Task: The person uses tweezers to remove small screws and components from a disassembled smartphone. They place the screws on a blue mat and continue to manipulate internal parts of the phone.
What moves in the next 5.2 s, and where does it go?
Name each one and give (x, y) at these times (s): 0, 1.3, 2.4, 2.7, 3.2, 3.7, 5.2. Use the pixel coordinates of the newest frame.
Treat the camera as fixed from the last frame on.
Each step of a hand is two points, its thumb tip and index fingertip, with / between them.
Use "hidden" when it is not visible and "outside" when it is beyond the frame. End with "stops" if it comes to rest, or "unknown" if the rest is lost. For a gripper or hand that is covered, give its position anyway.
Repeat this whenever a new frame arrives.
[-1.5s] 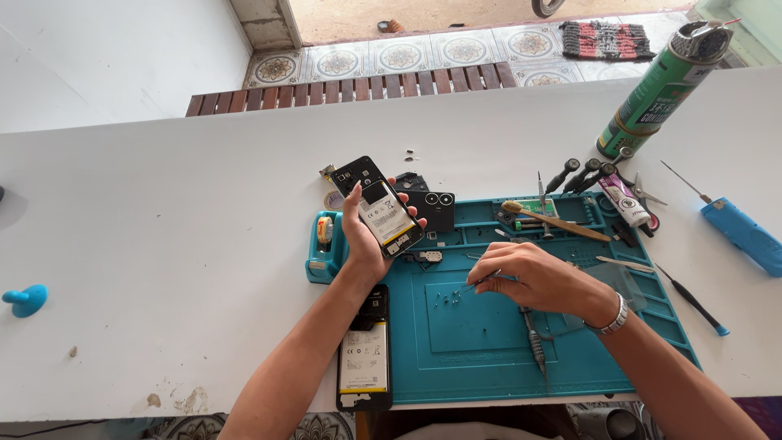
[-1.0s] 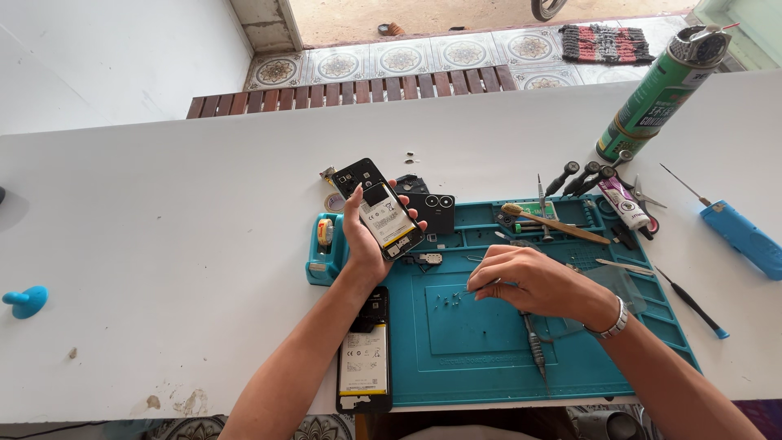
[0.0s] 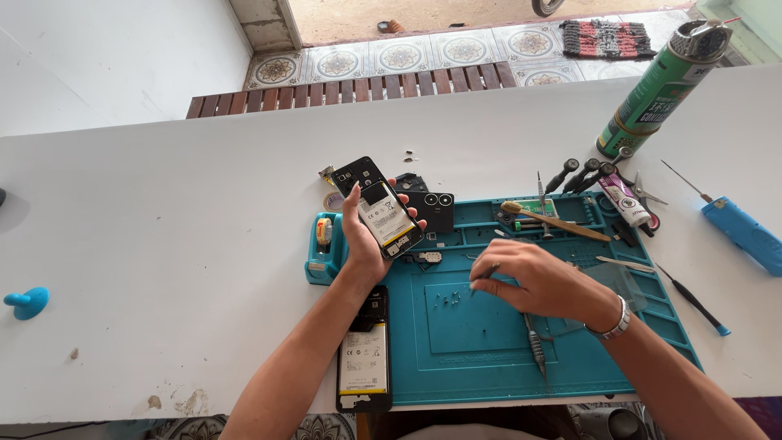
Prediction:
opened black smartphone with exposed battery: (378, 208) (418, 236) (411, 229) (380, 211) stops
curved metal tweezers: (484, 277) (538, 244) (537, 242) (515, 254) (469, 291) (469, 297) (462, 281)
small black phone circuit board: hidden hidden (447, 302) (444, 297) (440, 295) (443, 293) (409, 283)
left hand: (354, 188)/(393, 180) (375, 213)/(451, 206) (359, 211)/(441, 202) (334, 194)/(400, 178) (334, 191)/(393, 178) (336, 191)/(392, 177) (340, 192)/(396, 178)
right hand: (477, 293)/(475, 286) (540, 238)/(529, 242) (537, 234)/(526, 240) (499, 266)/(506, 267) (462, 303)/(467, 295) (459, 306)/(468, 300) (455, 290)/(453, 284)

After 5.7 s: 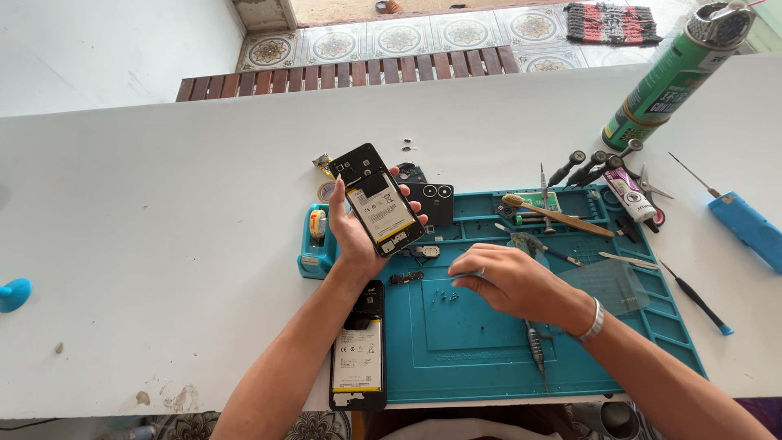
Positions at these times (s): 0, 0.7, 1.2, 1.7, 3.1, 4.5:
opened black smartphone with exposed battery: (376, 200) (381, 202) (380, 202) (408, 220) stops
curved metal tweezers: (467, 274) (457, 287) (462, 274) (474, 268) (437, 333) (440, 326)
left hand: (334, 182)/(395, 168) (338, 183)/(398, 170) (338, 183)/(397, 171) (373, 200)/(433, 190) (373, 192)/(423, 187) (378, 193)/(430, 189)
right hand: (455, 288)/(454, 275) (449, 300)/(449, 292) (452, 286)/(450, 279) (468, 273)/(457, 265) (431, 352)/(420, 342) (433, 343)/(428, 334)

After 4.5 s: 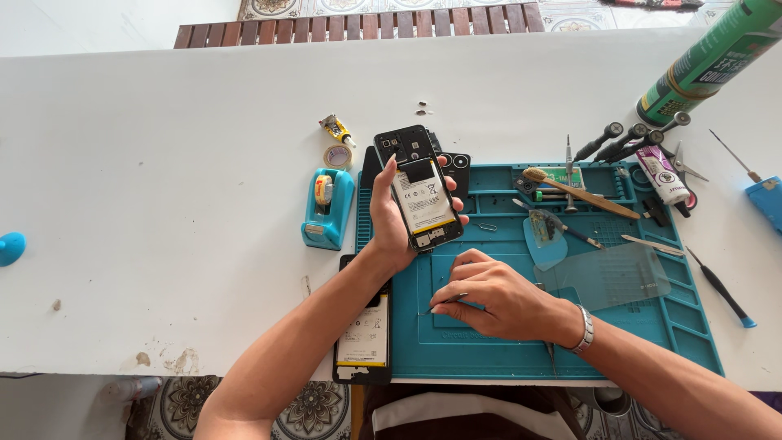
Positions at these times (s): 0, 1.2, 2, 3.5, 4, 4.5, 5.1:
opened black smartphone with exposed battery: (418, 188) (430, 196) stops
curved metal tweezers: (446, 302) (473, 235) (468, 234) (470, 240) stops
left hand: (389, 160)/(445, 158) (410, 173)/(459, 170) stops
right hand: (439, 318)/(434, 309) (473, 226)/(463, 233) (468, 230)/(456, 235) (466, 241)/(458, 240) stops

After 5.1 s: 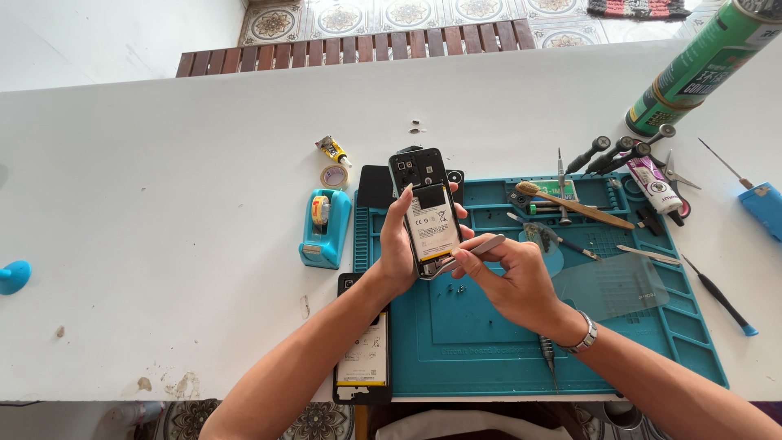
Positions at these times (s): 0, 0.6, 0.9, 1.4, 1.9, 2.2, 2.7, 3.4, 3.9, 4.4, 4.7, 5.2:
curved metal tweezers: (467, 255) (480, 249) (481, 250) (482, 251) (482, 251) (480, 252) (480, 253) (480, 254) (480, 256) (478, 255) (479, 255) (475, 266)
left hand: (405, 192)/(454, 186) (404, 191)/(448, 183) (399, 190)/(443, 181) (396, 190)/(435, 180) (395, 188)/(444, 181) (393, 187)/(444, 180) (392, 186)/(443, 179) (391, 187)/(444, 180) (393, 187)/(444, 179) (393, 187)/(444, 179) (393, 186)/(444, 180) (401, 188)/(454, 186)
right hand: (462, 259)/(456, 255) (473, 248)/(469, 245) (473, 251)/(470, 244) (472, 252)/(469, 244) (474, 251)/(470, 242) (472, 252)/(468, 244) (471, 255)/(468, 246) (472, 257)/(468, 248) (470, 260)/(469, 250) (470, 260)/(468, 250) (472, 258)/(470, 249) (466, 274)/(461, 262)

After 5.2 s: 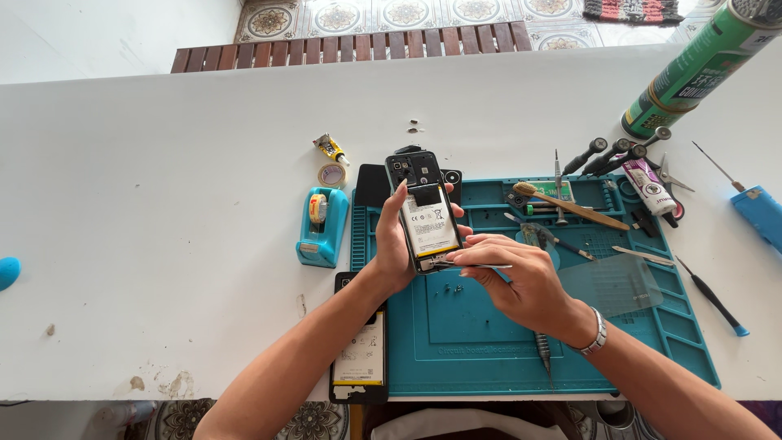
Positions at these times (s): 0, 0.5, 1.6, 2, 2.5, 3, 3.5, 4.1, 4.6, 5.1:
opened black smartphone with exposed battery: (424, 211) (429, 215) (427, 213) (426, 213) (427, 213) (428, 214) (427, 214) (393, 200) (394, 198) (400, 198)
curved metal tweezers: (472, 265) (477, 259) (479, 250) (479, 249) (479, 249) (479, 249) (481, 249) (493, 239) (463, 281) (461, 280)
left hand: (399, 187)/(452, 186) (401, 188)/(455, 189) (391, 182)/(453, 183) (391, 184)/(455, 186) (392, 184)/(454, 187) (393, 184)/(455, 186) (393, 185)/(454, 187) (358, 181)/(411, 166) (358, 178)/(410, 162) (364, 176)/(419, 165)
right hand: (462, 274)/(458, 262) (469, 264)/(463, 256) (474, 255)/(466, 248) (474, 254)/(467, 245) (473, 253)/(467, 246) (472, 255)/(469, 245) (473, 254)/(470, 245) (485, 242)/(482, 237) (454, 293)/(448, 286) (453, 292)/(448, 286)

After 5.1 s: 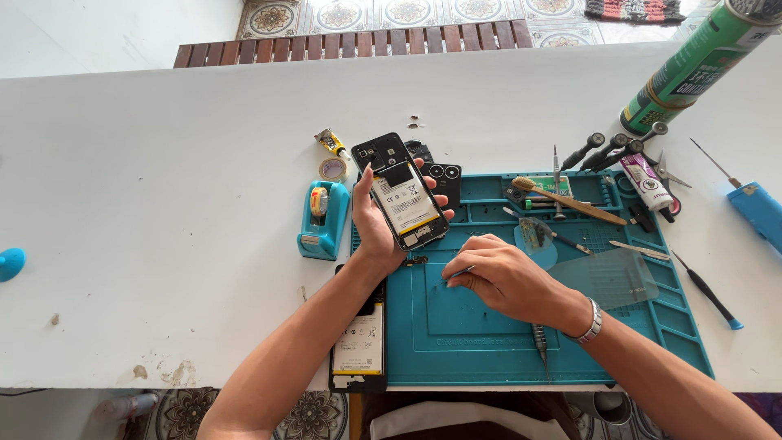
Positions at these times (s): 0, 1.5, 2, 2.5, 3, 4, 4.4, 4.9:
opened black smartphone with exposed battery: (400, 192) (443, 225) (448, 236) (453, 241) (452, 241) (450, 240) (441, 226) (439, 217)
curved metal tweezers: (459, 274) (537, 212) (549, 204) (549, 197) (547, 197) (542, 193) (543, 194) (529, 213)
left hand: (365, 170)/(419, 159) (406, 199)/(480, 206) (409, 205)/(481, 209) (414, 208)/(489, 224) (414, 206)/(490, 225) (412, 203)/(484, 216) (403, 187)/(480, 210) (418, 195)/(472, 197)
right hand: (452, 285)/(447, 279) (531, 213)/(525, 209) (545, 202)/(540, 196) (540, 197)/(535, 190) (540, 194)/(533, 191) (532, 192)/(527, 186) (536, 192)/(532, 186) (519, 208)/(521, 208)

